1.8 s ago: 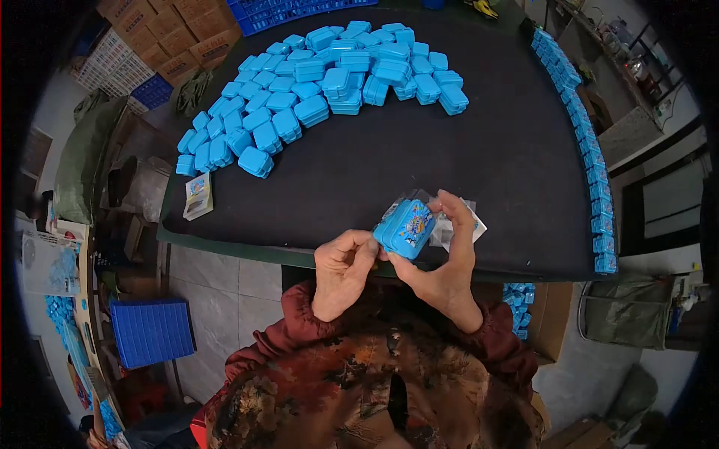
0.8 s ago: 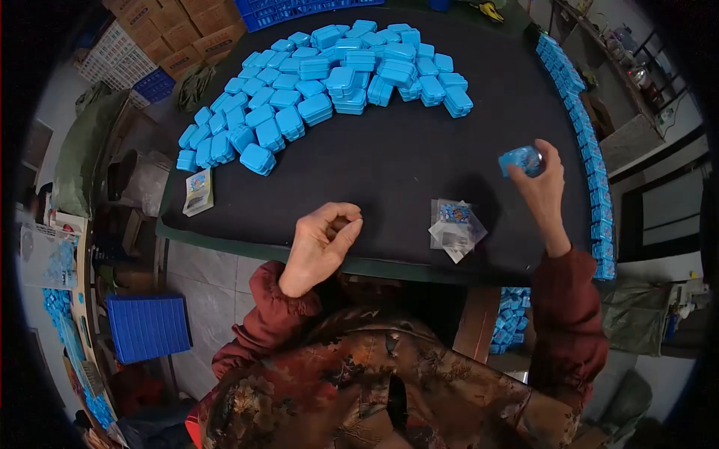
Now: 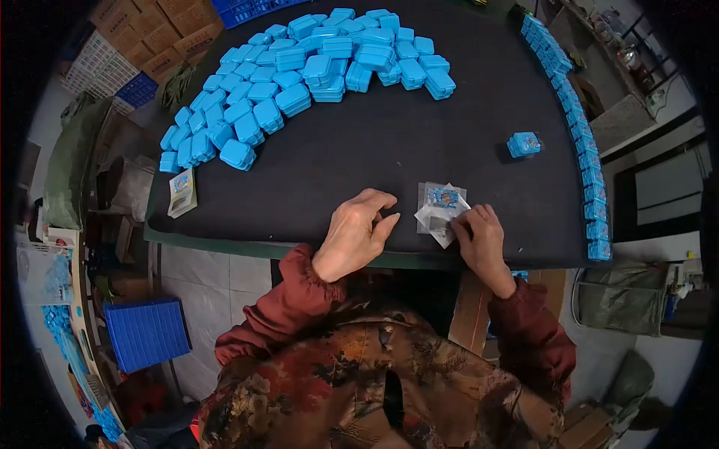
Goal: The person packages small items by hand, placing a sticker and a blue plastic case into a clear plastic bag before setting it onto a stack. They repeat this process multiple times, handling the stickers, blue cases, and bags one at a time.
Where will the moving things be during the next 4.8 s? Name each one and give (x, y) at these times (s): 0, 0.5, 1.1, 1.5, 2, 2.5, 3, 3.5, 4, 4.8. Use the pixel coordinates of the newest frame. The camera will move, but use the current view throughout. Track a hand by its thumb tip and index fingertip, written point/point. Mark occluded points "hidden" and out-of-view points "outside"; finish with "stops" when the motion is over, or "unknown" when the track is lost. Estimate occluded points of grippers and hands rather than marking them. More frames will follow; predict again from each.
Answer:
clear plastic bag with sticker: hidden (450, 196) (440, 200) (449, 197) (454, 182) (475, 183) (402, 202) (368, 229) (364, 221) (373, 218)
left hand: (391, 216)/(391, 203) (401, 210)/(400, 201) (435, 199)/(431, 198) (446, 202)/(441, 203) (440, 177)/(427, 153) (433, 181)/(419, 156) (374, 206)/(375, 221) (338, 214)/(345, 207) (349, 209)/(353, 209) (318, 205)/(320, 191)
right hand: (453, 228)/(460, 225) (460, 219)/(462, 214) (452, 219)/(458, 213) (461, 206)/(462, 211) (481, 194)/(478, 196) (487, 197)/(491, 185) (415, 201)/(416, 204) (390, 231)/(386, 228) (384, 232)/(383, 233) (396, 224)/(385, 226)

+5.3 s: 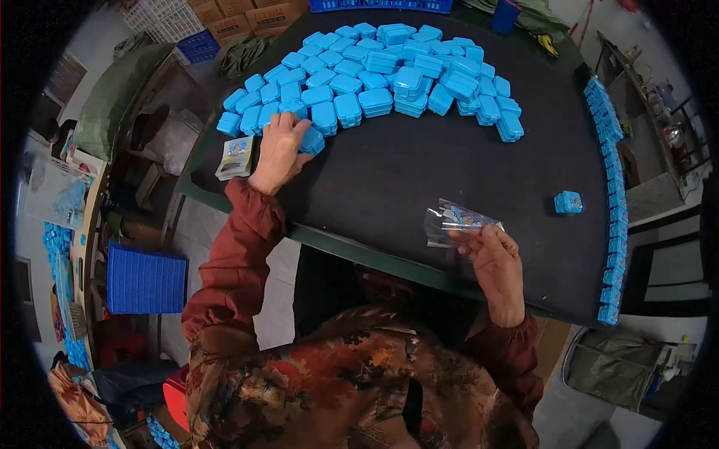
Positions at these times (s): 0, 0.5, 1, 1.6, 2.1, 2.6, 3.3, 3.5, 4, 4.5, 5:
blue plastic case: (309, 139) (331, 169) (388, 221) (405, 241) (442, 209) (428, 201) (472, 245) (527, 239) (568, 215) (571, 199) (568, 208)
clear plastic bag with sticker: (452, 222) (444, 221) (441, 219) (424, 242) (452, 206) (430, 203) (475, 245) (529, 238) (569, 216) (572, 199) (570, 209)
left hand: (305, 155)/(310, 123) (329, 192)/(329, 150) (387, 244)/(388, 203) (402, 262)/(416, 219) (414, 244)/(427, 183) (423, 223)/(434, 173) (481, 243)/(482, 214) (485, 232)/(483, 198) (347, 186)/(331, 159) (242, 164)/(224, 153) (340, 191)/(343, 181)
right hand: (490, 227)/(476, 232) (477, 228)/(459, 232) (472, 229)/(456, 240) (441, 261)/(432, 253) (440, 221)/(487, 180) (419, 223)/(447, 181) (465, 264)/(507, 212) (513, 256)/(562, 219) (553, 214)/(588, 215) (558, 192)/(591, 187) (494, 247)/(508, 224)

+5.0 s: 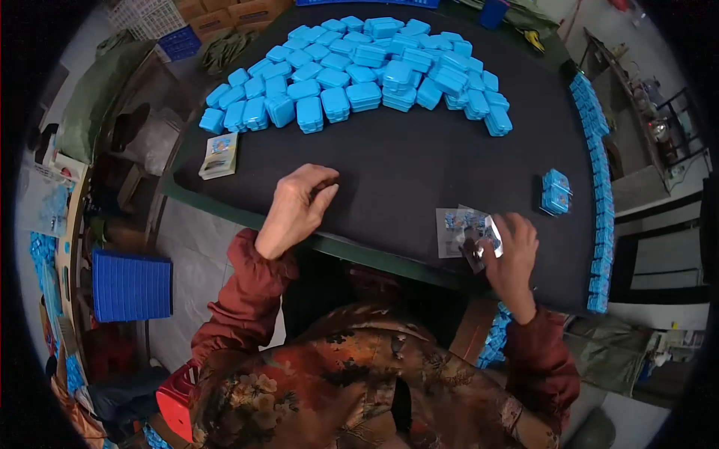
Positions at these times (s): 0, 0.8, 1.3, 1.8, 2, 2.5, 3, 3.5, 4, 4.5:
blue plastic case: (309, 113) (309, 113) (309, 113) (309, 113) (309, 113) (309, 113) (309, 113) (309, 113) (282, 110) (355, 169)
clear plastic bag with sticker: hidden (474, 233) (483, 241) (484, 234) (469, 226) (443, 225) (437, 233) (416, 252) (438, 227) (434, 219)
left hand: (331, 188)/(334, 177) (447, 226)/(445, 222) (442, 223)/(445, 212) (471, 224)/(473, 233) (453, 213)/(448, 232) (419, 220)/(410, 233) (413, 220)/(401, 234) (416, 233)/(419, 231) (321, 124)/(297, 114) (357, 190)/(351, 149)
right hand: (486, 241)/(500, 217) (470, 252)/(491, 227) (494, 232)/(494, 235) (496, 224)/(494, 223) (481, 229)/(480, 237) (474, 218)/(467, 224) (457, 232)/(455, 231) (435, 258)/(429, 261) (458, 240)/(449, 253) (457, 230)/(444, 243)

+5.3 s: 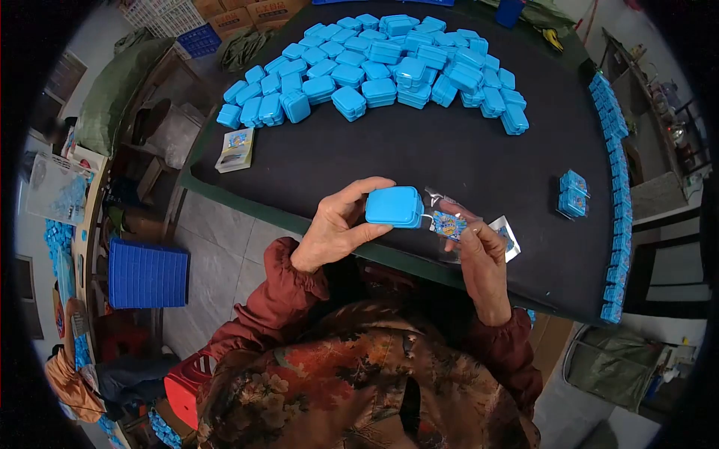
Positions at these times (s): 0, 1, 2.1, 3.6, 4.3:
blue plastic case: (394, 208) (404, 224) (425, 187) (432, 220) (430, 214)
clear plastic bag with sticker: (445, 219) (448, 232) (427, 184) (436, 220) (428, 207)
left hand: (389, 229)/(392, 186) (400, 244)/(410, 204) (408, 206)/(418, 152) (426, 241)/(438, 203) (433, 231)/(434, 186)
right hand: (468, 230)/(454, 235) (468, 239)/(452, 244) (419, 203)/(453, 158) (419, 240)/(443, 203) (418, 238)/(447, 228)

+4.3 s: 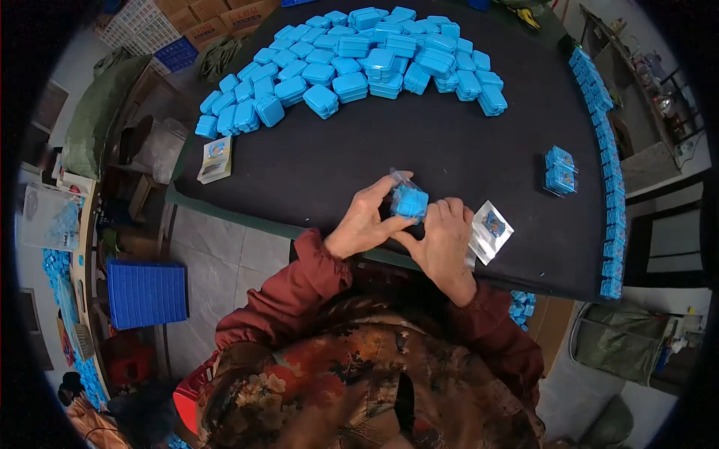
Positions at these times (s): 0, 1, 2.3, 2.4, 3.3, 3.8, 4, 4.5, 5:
blue plastic case: (410, 203) (395, 206) (394, 234) (397, 231) (397, 170) (390, 186) (380, 192) (380, 188) (413, 211)
clear plastic bag with sticker: (407, 196) (391, 172) (416, 203) (415, 203) (402, 164) (392, 179) (384, 185) (384, 183) (421, 209)
left hand: (414, 220)/(411, 175) (386, 222)/(399, 186) (390, 234)/(409, 200) (387, 240)/(409, 199) (392, 188)/(382, 148) (384, 209)/(388, 171) (389, 212)/(387, 169) (387, 207)/(369, 175) (405, 230)/(399, 193)
right hand: (401, 229)/(429, 217) (435, 220)/(434, 196) (437, 217)/(439, 206) (437, 217)/(443, 211) (383, 188)/(428, 138) (389, 205)/(396, 169) (381, 214)/(392, 184) (391, 222)/(412, 167) (424, 223)/(440, 181)

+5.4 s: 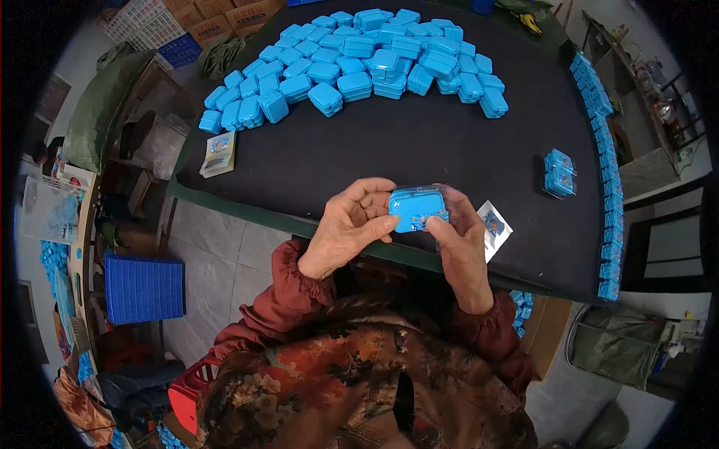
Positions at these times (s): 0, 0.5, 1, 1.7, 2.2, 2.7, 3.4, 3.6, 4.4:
blue plastic case: (417, 209) (408, 221) (411, 228) (421, 228) (421, 231) (415, 230) (415, 240) (414, 240) (417, 230)
clear plastic bag with sticker: (422, 210) (423, 225) (424, 231) (427, 230) (427, 233) (423, 233) (424, 243) (422, 241) (425, 233)
left hand: (395, 216)/(398, 190) (382, 219)/(402, 192) (404, 231)/(417, 200) (394, 223)/(391, 222) (391, 220)/(387, 222) (389, 221)/(386, 218) (411, 259)/(424, 214) (408, 260)/(415, 212) (392, 230)/(383, 233)
right hand: (429, 222)/(436, 186) (453, 234)/(453, 228) (438, 242)/(441, 239) (450, 235)/(450, 239) (447, 240)/(449, 241) stops

